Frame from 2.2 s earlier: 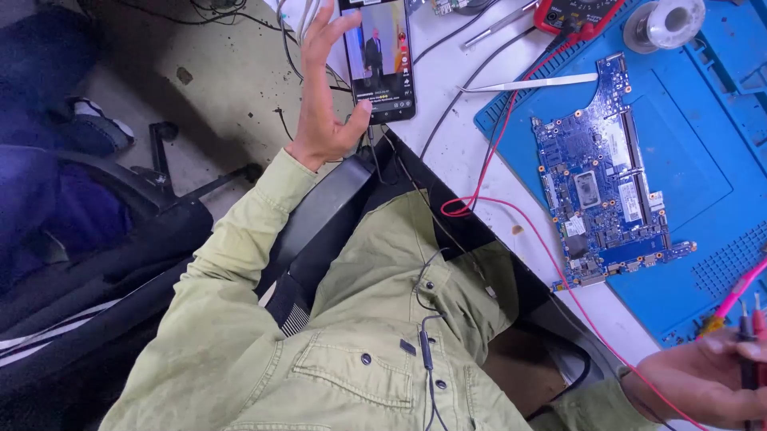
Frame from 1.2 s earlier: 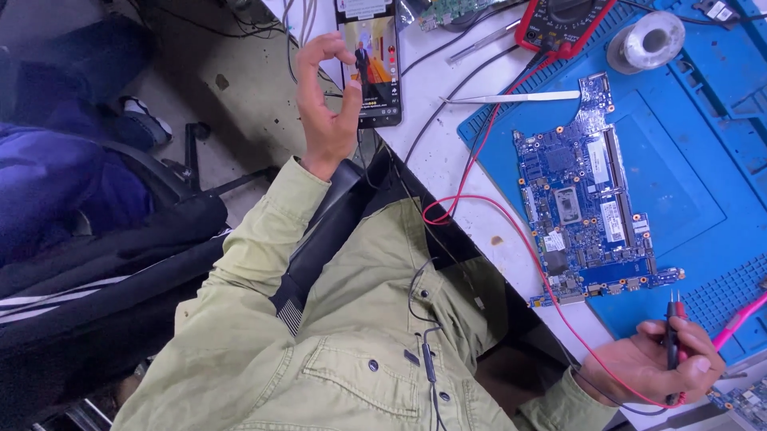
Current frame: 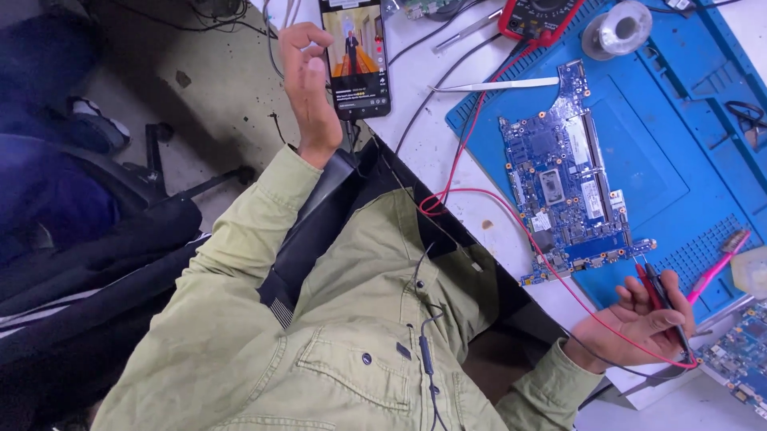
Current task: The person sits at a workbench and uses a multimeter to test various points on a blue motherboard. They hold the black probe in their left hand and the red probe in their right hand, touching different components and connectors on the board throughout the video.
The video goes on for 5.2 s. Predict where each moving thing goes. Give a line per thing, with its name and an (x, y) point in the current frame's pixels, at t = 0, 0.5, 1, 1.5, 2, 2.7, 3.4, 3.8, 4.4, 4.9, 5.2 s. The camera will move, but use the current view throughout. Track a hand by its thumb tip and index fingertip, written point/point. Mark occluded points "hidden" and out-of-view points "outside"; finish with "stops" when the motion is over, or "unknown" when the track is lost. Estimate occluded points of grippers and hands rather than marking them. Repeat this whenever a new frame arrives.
red multimeter probe: (658, 306) (661, 303) (664, 320) (522, 317) (603, 354) (612, 297) (623, 292) (624, 293) (633, 295) (624, 304) (652, 317)
black multimeter probe: (666, 306) (653, 304) (655, 316) (525, 290) (504, 235) (511, 193) (506, 205) (501, 203) (498, 206) (482, 221) (517, 227)
blue laptop motherboard: (566, 186) (566, 186) (566, 186) (566, 186) (566, 186) (566, 186) (576, 178) (576, 179) (584, 186) stops
left hand: (315, 60)/(330, 47) (311, 62)/(329, 55) (441, 161)/(432, 149) (552, 274)/(573, 272) (528, 225)/(537, 205) (542, 199)/(557, 195) (541, 196)/(554, 195) (533, 192)/(536, 195) (530, 197)/(541, 205) (525, 212)/(520, 202) (554, 215)/(556, 208)
right hand: (679, 318)/(669, 290) (667, 316)/(670, 303) (662, 325)/(663, 313) (493, 295)/(523, 290) (628, 387)/(630, 346) (563, 277)/(583, 289) (591, 265)/(594, 275) (594, 269)/(596, 275) (627, 305)/(616, 278) (622, 307)/(617, 289) (607, 316)/(598, 292)

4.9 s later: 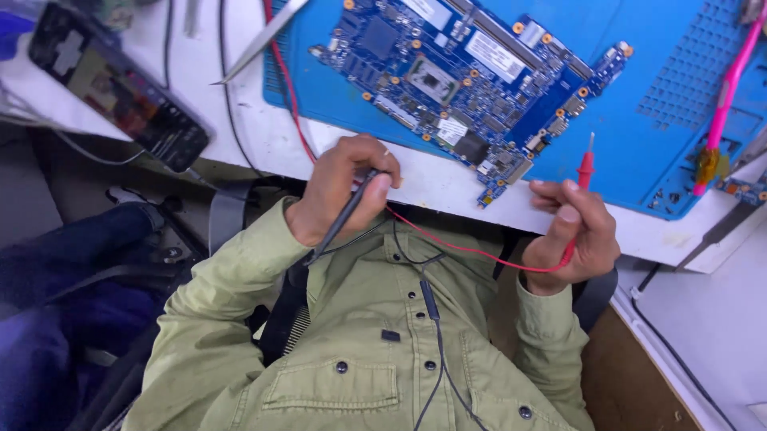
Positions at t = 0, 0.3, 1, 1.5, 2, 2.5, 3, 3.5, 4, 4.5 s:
red multimeter probe: (579, 201) (602, 217) (682, 234) (692, 221) (688, 212) (697, 208) (743, 312) (666, 332) (678, 317) (596, 265)
black multimeter probe: (344, 215) (375, 206) (643, 178) (657, 165) (663, 156) (658, 159) (638, 311) (621, 348) (629, 347) (539, 287)
metal tweezers: (264, 38) (264, 38) (291, 8) outside (457, 3) (613, 22) outside outside stops
thin cable with white connector: hidden hidden (438, 213) (438, 213) hidden hidden hidden (438, 207) (331, 304) (528, 273)
left hand: (387, 175)/(384, 160) (401, 173)/(404, 159) (288, 43)/(262, 13) (294, 29)/(285, 38) unknown
right hand: (574, 209)/(568, 184) (540, 244)/(537, 204) (620, 232)/(607, 210) (652, 222)/(630, 199) (650, 194)/(642, 185) (666, 205)/(661, 181) (741, 385)/(688, 328) (644, 386)/(624, 317) (660, 394)/(624, 321) (544, 257)/(544, 249)

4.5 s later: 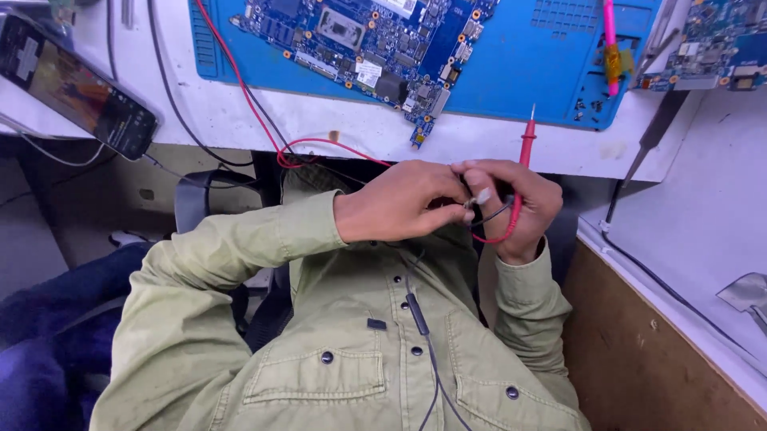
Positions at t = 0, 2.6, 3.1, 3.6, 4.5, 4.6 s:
red multimeter probe: (524, 162) (532, 124) (510, 126) (499, 129) (499, 119) (500, 121)
black multimeter probe: (477, 198) (473, 144) (457, 152) (433, 163) (437, 147) (432, 142)
blue laptop motherboard: (369, 36) (364, 12) (359, 13) (353, 38) (364, 26) (365, 21)
thin cable with white connector: (477, 200) (486, 112) (470, 122) (450, 146) (448, 139) (450, 139)
left hand: (466, 213)/(466, 211) (431, 152)/(431, 126) (420, 150)/(422, 137) (394, 139)/(403, 139) (400, 126)/(413, 128) (404, 123)/(412, 126)
right hand: (474, 165)/(476, 160) (475, 127)/(489, 127) (459, 136)/(465, 121) (435, 146)/(449, 138) (441, 129)/(444, 126) (439, 128)/(446, 128)

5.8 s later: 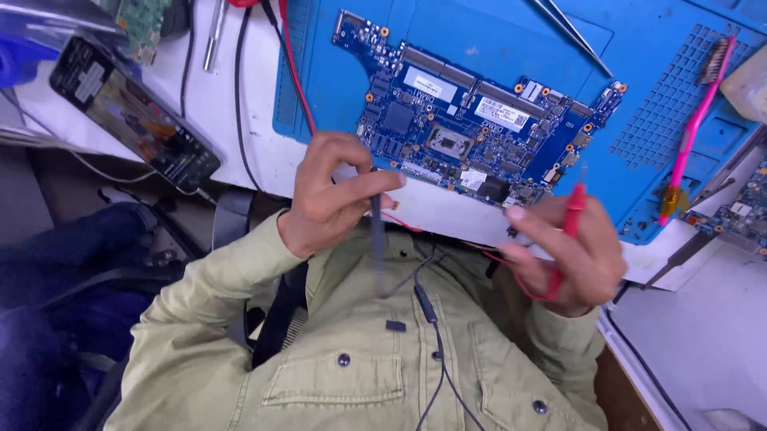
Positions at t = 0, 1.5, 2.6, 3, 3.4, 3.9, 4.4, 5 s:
red multimeter probe: (568, 233) (619, 226) (610, 244) (608, 236) (619, 238) (613, 232) (613, 223) (603, 217)
black multimeter probe: (376, 233) (361, 229) stops
blue laptop motherboard: (473, 129) (468, 147) stops
thin cable with white connector: (515, 227) (539, 227) stops
left hand: (390, 187)/(402, 178) (392, 190)/(399, 178) (406, 193)/(406, 170) (404, 189)/(406, 173) (407, 191)/(406, 173) (407, 193)/(405, 174) (406, 190)/(405, 172) (400, 195)/(405, 176)
right hand: (504, 245)/(518, 214) (605, 217)/(614, 197) (584, 220)/(576, 206) (629, 257)/(574, 190) (587, 213)/(569, 198) (580, 205)/(561, 194) (579, 200)/(560, 191) (573, 196)/(564, 189)

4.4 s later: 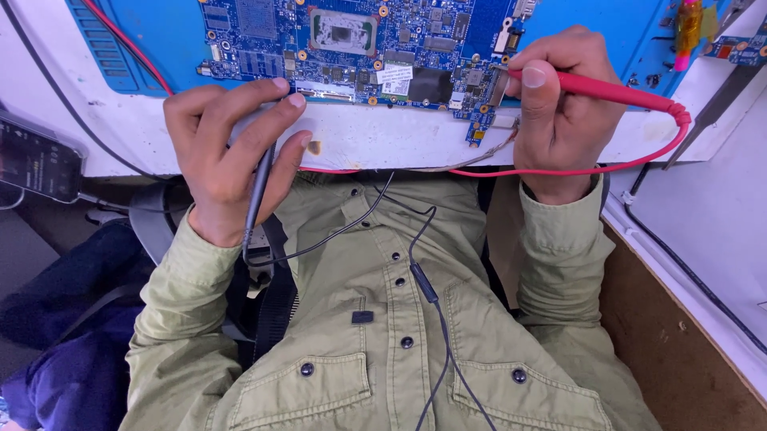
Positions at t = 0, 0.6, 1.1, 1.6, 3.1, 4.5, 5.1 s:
red multimeter probe: (599, 90) (585, 86) (590, 84) (601, 90) (584, 87) (584, 110) (574, 108)
left hand: (307, 125)/(297, 100) (302, 134)/(292, 105) (297, 136)/(290, 107) (305, 134)/(297, 104) (292, 138)/(286, 107) stops
right hand: (541, 68)/(520, 66) (534, 66)/(527, 62) (534, 61)/(527, 61) (540, 69)/(525, 65) (530, 68)/(531, 64) (527, 77)/(520, 76) (522, 73)/(517, 78)

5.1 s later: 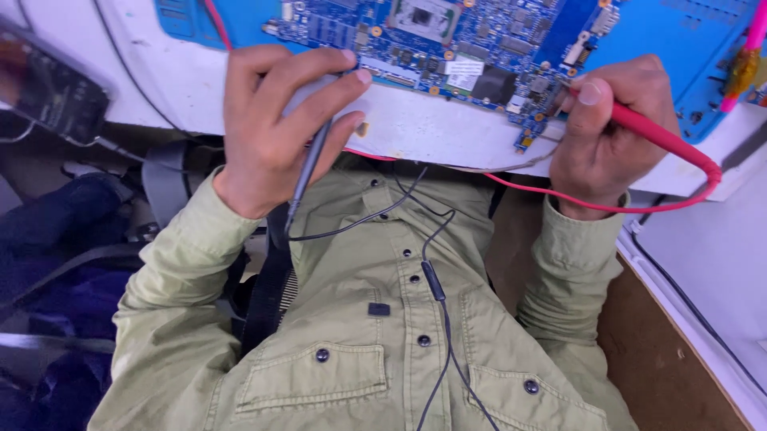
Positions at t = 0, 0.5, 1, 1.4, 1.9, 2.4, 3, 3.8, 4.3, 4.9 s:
red multimeter probe: (641, 126) (650, 123) (668, 125) (661, 120) (660, 119) (653, 116) (663, 122) (659, 120) (653, 114) (662, 123)

